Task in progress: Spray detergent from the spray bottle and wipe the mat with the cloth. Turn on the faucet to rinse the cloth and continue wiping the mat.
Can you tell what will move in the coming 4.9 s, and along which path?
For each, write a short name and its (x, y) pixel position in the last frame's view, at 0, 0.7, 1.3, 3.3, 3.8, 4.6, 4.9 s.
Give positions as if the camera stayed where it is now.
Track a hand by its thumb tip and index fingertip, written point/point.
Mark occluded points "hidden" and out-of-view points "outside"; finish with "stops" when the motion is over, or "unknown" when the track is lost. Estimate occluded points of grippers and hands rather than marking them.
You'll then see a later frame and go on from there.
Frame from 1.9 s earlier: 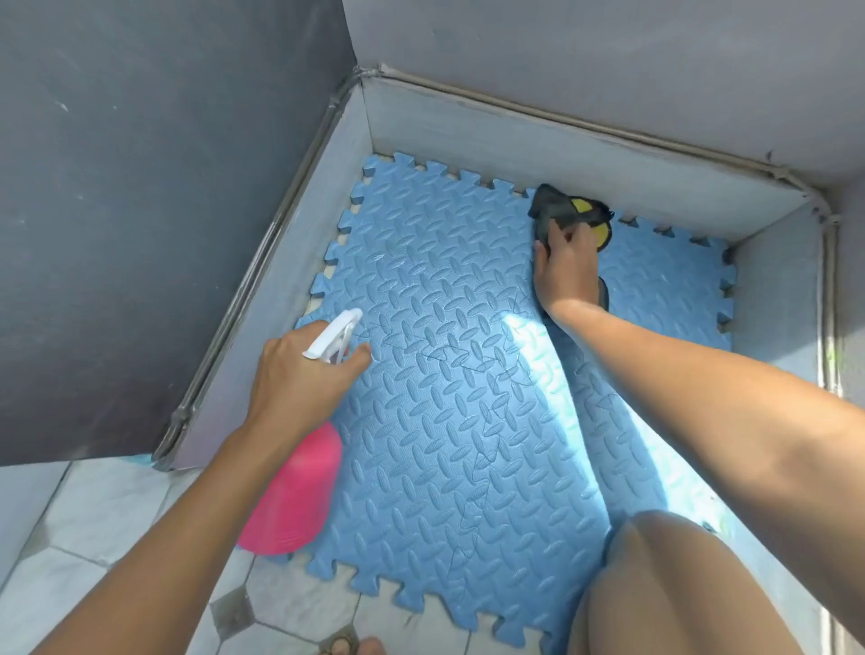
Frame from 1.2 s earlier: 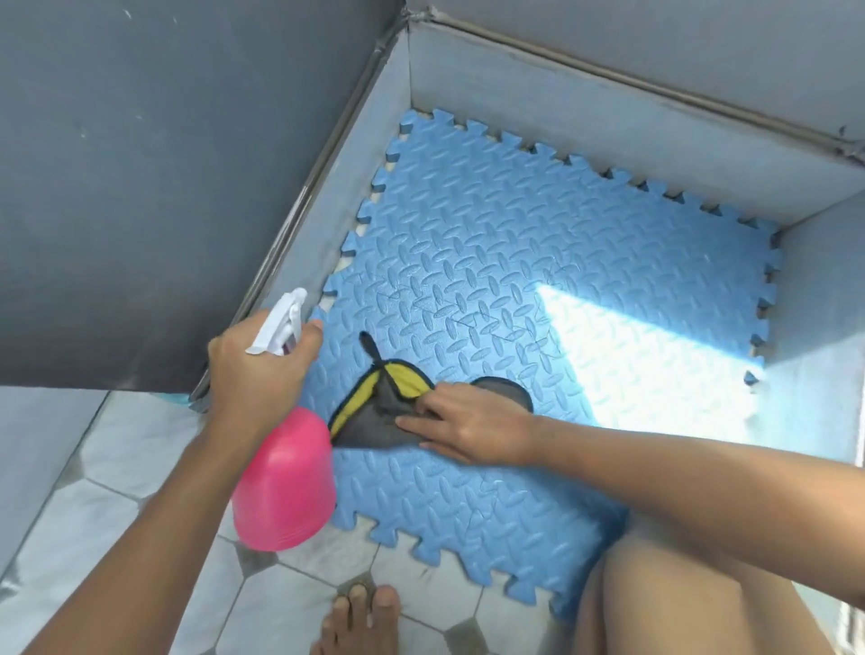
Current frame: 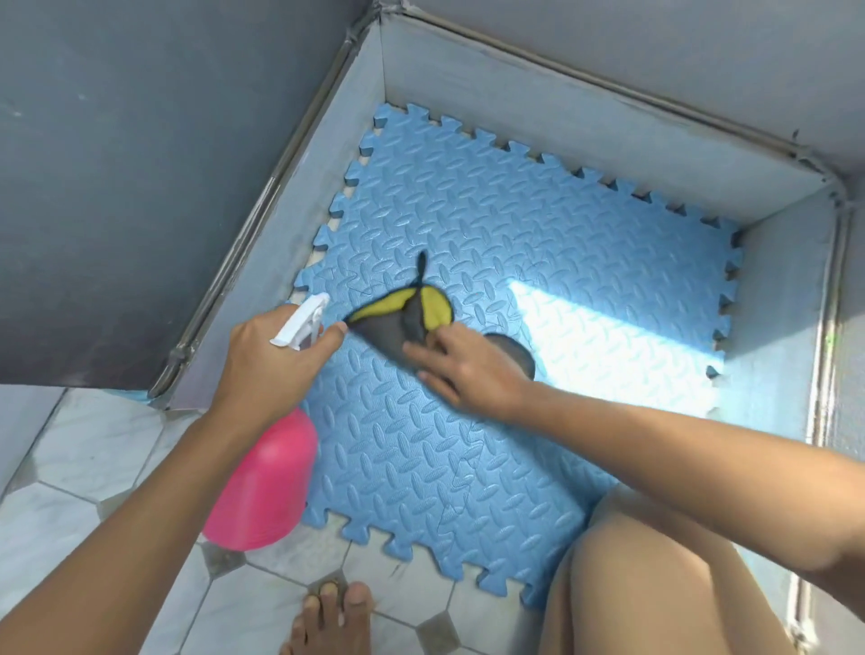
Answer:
pink spray bottle: (268, 466) (266, 461) (249, 480) (198, 525) (74, 482) hidden hidden
gray and yellow cloth: (412, 324) (499, 150) (447, 341) (341, 379) (398, 276) (420, 233) outside
left hand: (342, 321)/(301, 352) (340, 322)/(305, 348) (334, 335)/(303, 353) (307, 553)/(311, 542) (303, 563)/(306, 558) unknown
right hand: (421, 368)/(410, 343) (475, 178)/(483, 166) (473, 353)/(458, 331) (368, 385)/(359, 359) (413, 307)/(418, 283) (437, 218)/(429, 181) outside

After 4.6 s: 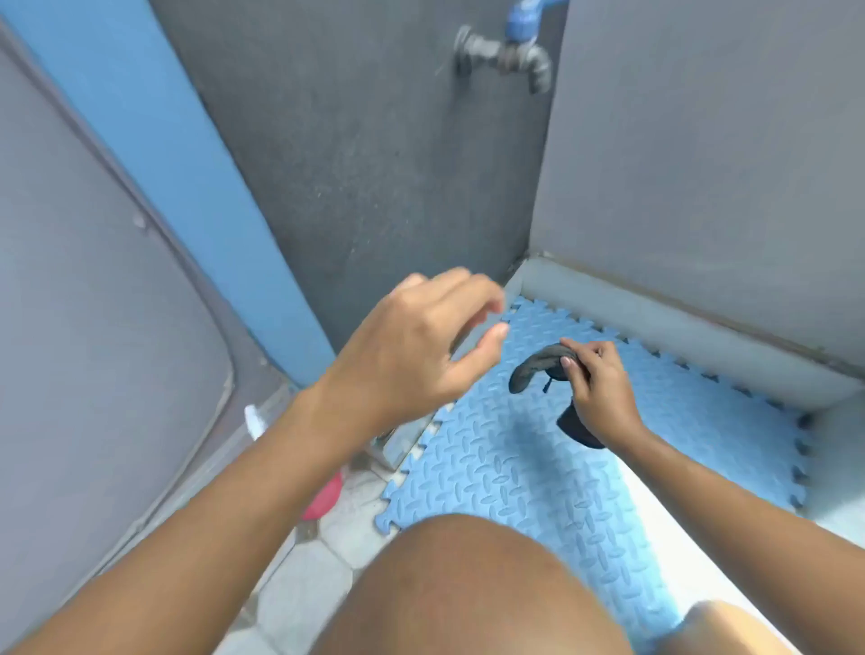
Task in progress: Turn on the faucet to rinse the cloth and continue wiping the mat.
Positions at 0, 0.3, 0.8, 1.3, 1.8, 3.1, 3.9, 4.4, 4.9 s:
gray and yellow cloth: (554, 367) (633, 228) (650, 220) (660, 212) (638, 221) (585, 390) (523, 320) (734, 417) (552, 402)
blue faucet handle: (527, 16) (522, 29) (517, 42) (518, 42) (516, 40) hidden hidden hidden hidden
left hand: (491, 319)/(483, 316) outside (571, 6)/(553, 57) (615, 10)/(594, 33) (603, 9)/(598, 40) (497, 408)/(495, 386) (497, 404)/(494, 383) (497, 404)/(495, 382) (441, 443)/(432, 418)
right hand: (567, 360)/(562, 341) (655, 209)/(649, 192) (678, 197)/(662, 189) (693, 189)/(670, 183) (670, 195)/(652, 190) (585, 409)/(588, 390) (501, 343)/(503, 331) (740, 442)/(754, 430) (527, 429)/(536, 411)

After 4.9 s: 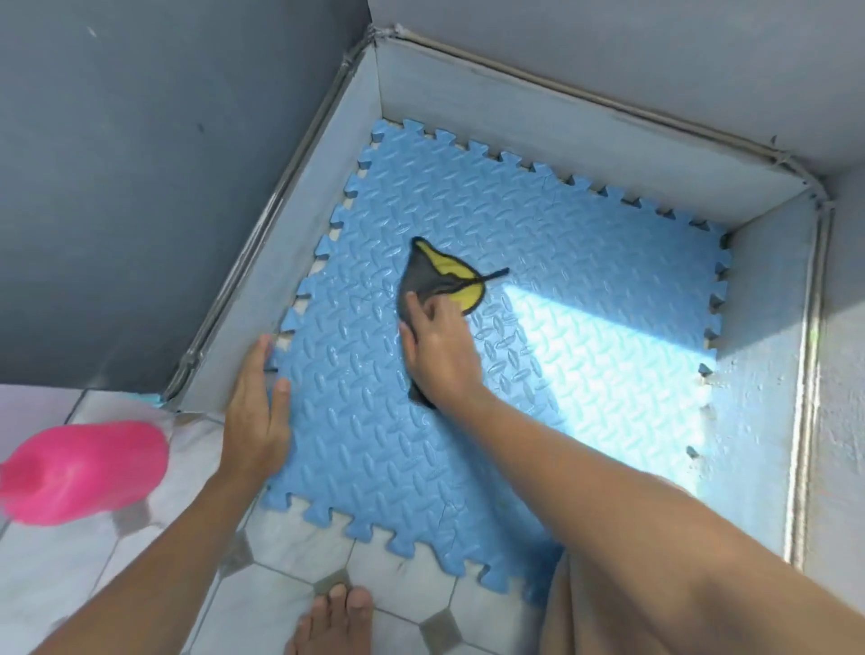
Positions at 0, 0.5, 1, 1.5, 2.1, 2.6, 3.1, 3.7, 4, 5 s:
gray and yellow cloth: (435, 281) (430, 362) (564, 235) (417, 177) (674, 291) (446, 494) (627, 350) (632, 372) (577, 267) (520, 179)
left hand: (283, 375)/(269, 339) (298, 338)/(291, 305) (350, 341)/(338, 303) stops
right hand: (406, 324)/(417, 296) (463, 363)/(449, 337) (526, 250)/(539, 238) (433, 201)/(434, 187) (645, 322)/(661, 309) (489, 521)/(466, 489) (638, 392)/(637, 371) (663, 369)/(661, 345) (572, 280)/(578, 270) (487, 197)/(494, 194)

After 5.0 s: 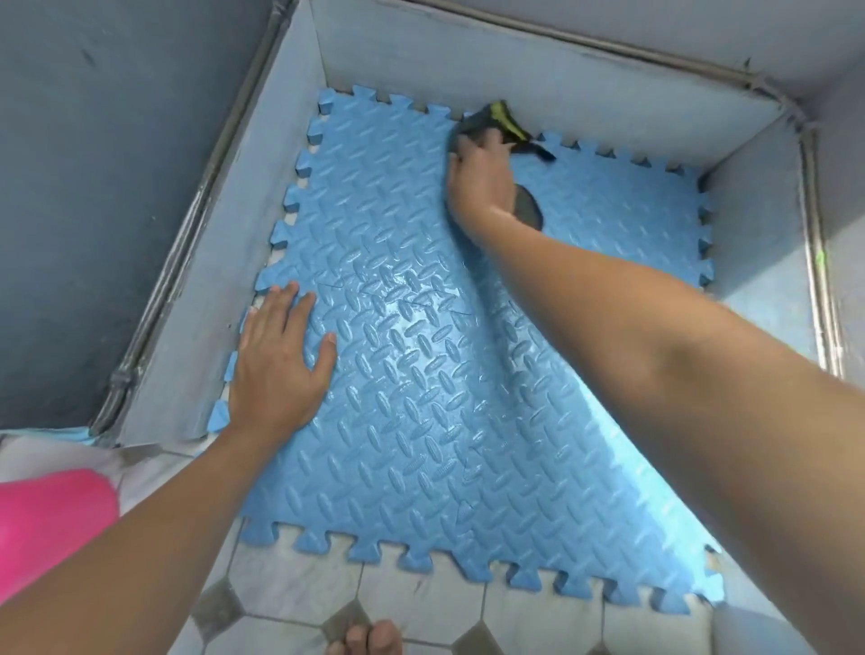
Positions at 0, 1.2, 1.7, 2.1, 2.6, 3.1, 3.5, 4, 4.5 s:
gray and yellow cloth: (492, 135) (389, 283) (562, 242) (400, 219) (542, 319) (406, 341) (540, 375) (406, 283) (504, 144)
left hand: (326, 334)/(306, 296) (280, 398)/(242, 349) (293, 404)/(255, 349) (275, 411)/(233, 354) (281, 413)/(241, 353) (289, 407)/(254, 352) (294, 408)/(258, 352) (292, 402)/(260, 354) (290, 397)/(275, 369)
right hand: (459, 158)/(464, 157) (377, 331)/(378, 306) (591, 258)/(589, 239) (381, 262)/(391, 245) (572, 324)/(563, 293) (405, 395)/(400, 363) (572, 375)/(550, 344) (378, 325)/(379, 301) (517, 162)/(518, 157)

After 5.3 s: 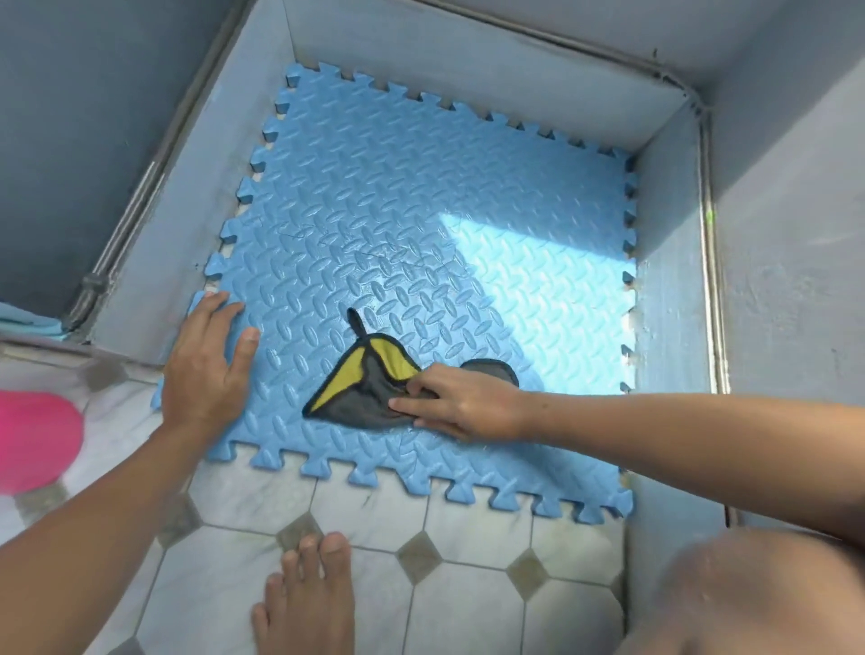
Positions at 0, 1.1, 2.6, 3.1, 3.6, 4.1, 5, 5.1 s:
gray and yellow cloth: (376, 389) (493, 303) (452, 104) (241, 257) (503, 170) (384, 388) (368, 343) (322, 358)
left hand: (250, 326)/(239, 307) (249, 326)/(237, 307) (259, 323)/(239, 309) (249, 322)/(203, 281) (254, 323)/(211, 280) (251, 323)/(214, 282) (248, 345)/(232, 333) (198, 390)/(190, 405)
right hand: (417, 411)/(396, 387) (520, 302)/(513, 274) (444, 131)/(448, 133) (306, 314)/(291, 295) (505, 193)/(510, 190) (448, 379)/(413, 370) (381, 349)/(364, 331) (354, 340)/(331, 324)

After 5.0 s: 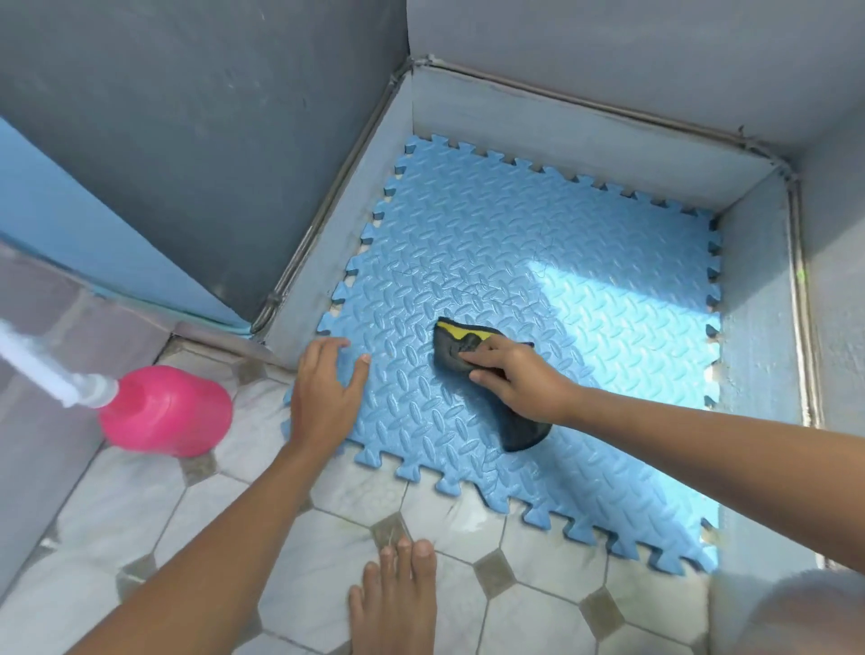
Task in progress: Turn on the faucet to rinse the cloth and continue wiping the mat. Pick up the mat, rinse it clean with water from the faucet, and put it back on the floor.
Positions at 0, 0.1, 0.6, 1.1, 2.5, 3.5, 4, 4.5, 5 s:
pink spray bottle: (155, 409) (155, 409) (125, 407) (1, 445) stops
gray and yellow cloth: (480, 362) (449, 368) (192, 432) (164, 395) stops
blue foam puzzle mat: (527, 321) (527, 321) (527, 321) (527, 321) (537, 326) (379, 128) (363, 122) (367, 142) (408, 202)
left hand: (363, 359)/(349, 348) (324, 391)/(317, 403) (207, 405)/(111, 388) (126, 454)/(11, 460) (349, 249)/(334, 281) outside outside outside outside
right hand: (472, 373)/(457, 357) (453, 362)/(433, 348) (222, 390)/(207, 386) (223, 388)/(193, 380) (462, 203)/(454, 211) outside outside outside outside

